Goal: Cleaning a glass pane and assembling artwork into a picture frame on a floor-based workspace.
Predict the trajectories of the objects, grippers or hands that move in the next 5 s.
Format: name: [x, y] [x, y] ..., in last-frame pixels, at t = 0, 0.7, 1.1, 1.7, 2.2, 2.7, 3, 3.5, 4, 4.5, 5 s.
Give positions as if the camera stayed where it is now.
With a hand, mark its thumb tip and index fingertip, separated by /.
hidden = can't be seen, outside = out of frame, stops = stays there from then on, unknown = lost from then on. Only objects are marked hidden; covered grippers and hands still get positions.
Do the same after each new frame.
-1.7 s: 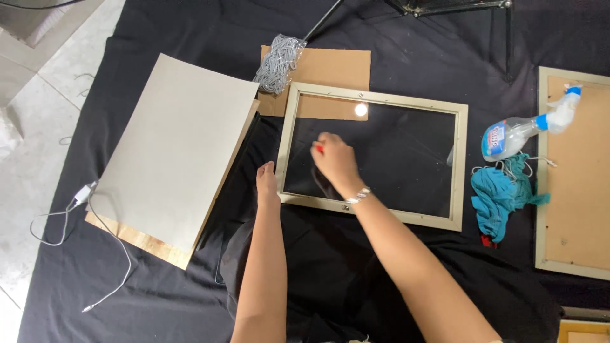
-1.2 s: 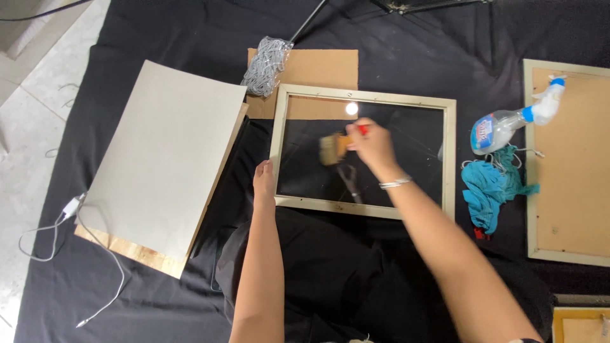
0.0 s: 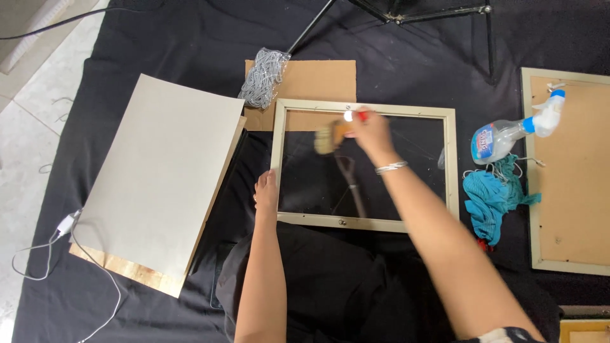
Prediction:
paintbrush with red-tipped wooden handle: [339, 131] [366, 108] [277, 88] [293, 189] [346, 199] [500, 212] [456, 195] [453, 113] [440, 125] [315, 114] [308, 120]
left hand: [272, 169]/[270, 172] [276, 169]/[272, 172] [273, 164]/[270, 169] [260, 161]/[261, 168] [254, 166]/[260, 171] [259, 172]/[267, 172] [261, 167]/[266, 172] [261, 167]/[267, 172] [261, 172]/[271, 172] [259, 166]/[270, 169] [258, 165]/[269, 169]
right hand: [349, 116]/[349, 122] [367, 105]/[370, 101] [277, 75]/[279, 77] [297, 182]/[299, 188] [354, 192]/[352, 188] [502, 202]/[509, 206] [451, 187]/[459, 190] [450, 102]/[458, 103] [444, 128]/[446, 122] [315, 117]/[316, 115] [315, 112]/[320, 111]

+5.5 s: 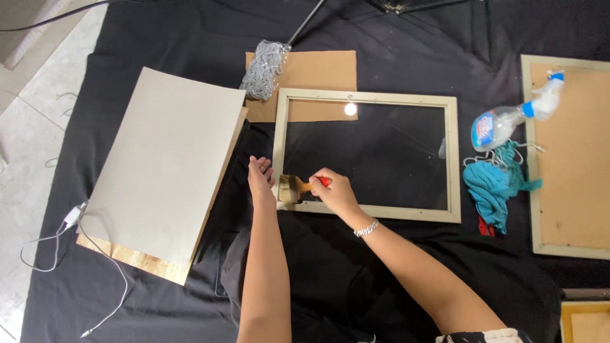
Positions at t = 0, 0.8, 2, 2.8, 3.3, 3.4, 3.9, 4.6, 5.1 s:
paintbrush with red-tipped wooden handle: [302, 187] [356, 163] [325, 148] [304, 129] [469, 108] [428, 108] [323, 102] [438, 111] [449, 203]
right hand: [313, 181]/[310, 182] [369, 157]/[371, 152] [336, 136]/[337, 133] [315, 117]/[320, 114] [464, 104]/[469, 105] [435, 97]/[439, 94] [337, 86]/[343, 85] [442, 120]/[442, 112] [465, 210]/[460, 202]

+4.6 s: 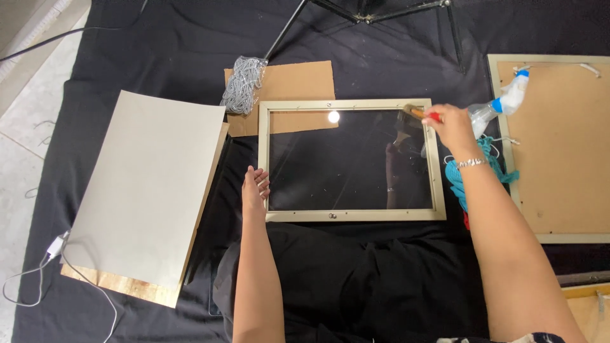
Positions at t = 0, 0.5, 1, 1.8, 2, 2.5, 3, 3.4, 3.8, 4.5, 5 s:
paintbrush with red-tipped wooden handle: [419, 114] [439, 204] [321, 197] [378, 172] [289, 178] [428, 138] [269, 146] [424, 113] [291, 119] [386, 104] [244, 92]
left hand: [250, 165]/[262, 169] [251, 169]/[265, 169] [244, 167]/[253, 169] [232, 170]/[244, 169] [231, 169]/[244, 170] [232, 169]/[245, 169] [232, 170]/[246, 170] [234, 169]/[249, 169] [232, 169]/[248, 169] stops
right hand: [424, 122]/[423, 115] [453, 207]/[448, 199] [320, 191]/[325, 186] [379, 163]/[383, 165] [290, 173]/[294, 167] [427, 132]/[431, 134] [264, 142]/[271, 144] [419, 110]/[426, 110] [293, 121]/[298, 117] [390, 104]/[394, 103] [253, 79]/[258, 87]

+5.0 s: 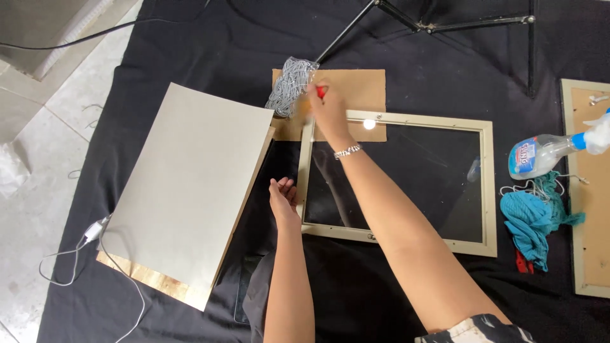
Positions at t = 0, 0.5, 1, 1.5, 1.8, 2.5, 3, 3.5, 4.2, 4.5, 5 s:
paintbrush with red-tipped wooden handle: [307, 105] [328, 118] [329, 216] [495, 235] [551, 246] [549, 230] [571, 241] [558, 238] stops
red tulip print sheet with white back: [190, 184] [190, 184] [190, 184] [190, 184] [190, 184] [190, 184] [190, 184] [197, 172] [377, 159] [416, 218] [477, 178]
left hand: [272, 178]/[287, 178] [273, 177]/[287, 178] [273, 182]/[286, 182] [273, 193]/[284, 193] [275, 197]/[282, 198] [286, 208]/[282, 204] [267, 219]/[268, 214] [228, 229]/[228, 221] [342, 259]/[344, 256] [376, 275]/[376, 276] [431, 306]/[427, 287]
right hand: [310, 87]/[313, 95] [330, 107]/[334, 106] [335, 206]/[335, 208] [504, 220]/[505, 222] [547, 238]/[553, 240] [531, 249]/[533, 244] [549, 242]/[547, 238] [385, 231]/[381, 226] [532, 211]/[486, 193] [569, 243]/[511, 205] [565, 231]/[572, 225]

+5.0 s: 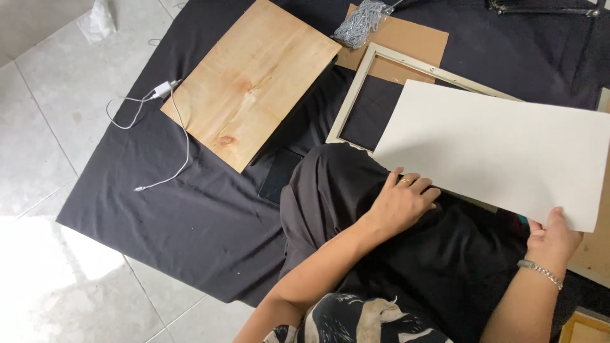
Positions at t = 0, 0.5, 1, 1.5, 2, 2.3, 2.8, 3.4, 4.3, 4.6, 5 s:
red tulip print sheet with white back: [496, 151] [494, 123] [464, 135] [448, 136] [445, 133] [435, 127] [415, 135] [420, 127] stops
left hand: [431, 206]/[432, 189] [481, 269]/[488, 250] [427, 184]/[426, 172] [284, 178]/[284, 163] [314, 122]/[312, 113] [405, 197]/[395, 181] [379, 172]/[372, 155] [387, 188]/[378, 172] [428, 227]/[432, 219] [431, 222]/[430, 209] [419, 216]/[412, 204]
right hand: [561, 209]/[569, 207] [538, 186]/[539, 183] [517, 181]/[520, 181] [503, 193]/[508, 196] [508, 191]/[503, 189] [499, 191]/[500, 189] [479, 203]/[484, 200] [478, 199]/[483, 196] outside [558, 290]/[546, 279] [538, 281]/[535, 276]

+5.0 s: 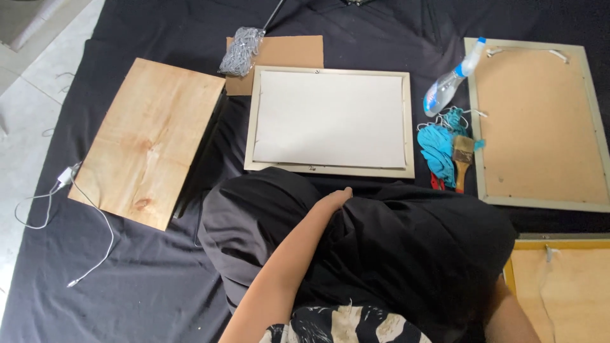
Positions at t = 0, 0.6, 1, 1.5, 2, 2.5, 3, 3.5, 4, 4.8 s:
red tulip print sheet with white back: [330, 118] [330, 118] [324, 122] [321, 120] [320, 114] [320, 112] [342, 121] [347, 130] [342, 130] [326, 133]
left hand: [355, 204]/[348, 195] [300, 197]/[287, 189] [253, 145]/[251, 147] [245, 158]/[244, 157] [246, 152]/[248, 146] [224, 127]/[221, 130] [228, 132]/[196, 122] [236, 128]/[245, 136] [258, 146]/[253, 150] [254, 149]/[248, 148]
right hand: [461, 224]/[461, 220] [398, 144]/[401, 145] [389, 160]/[396, 162] [387, 156]/[394, 155] [385, 159]/[385, 147] [393, 138]/[401, 125] [410, 133]/[413, 122] [398, 138]/[409, 141] [396, 144]/[414, 139] [387, 152]/[396, 138]

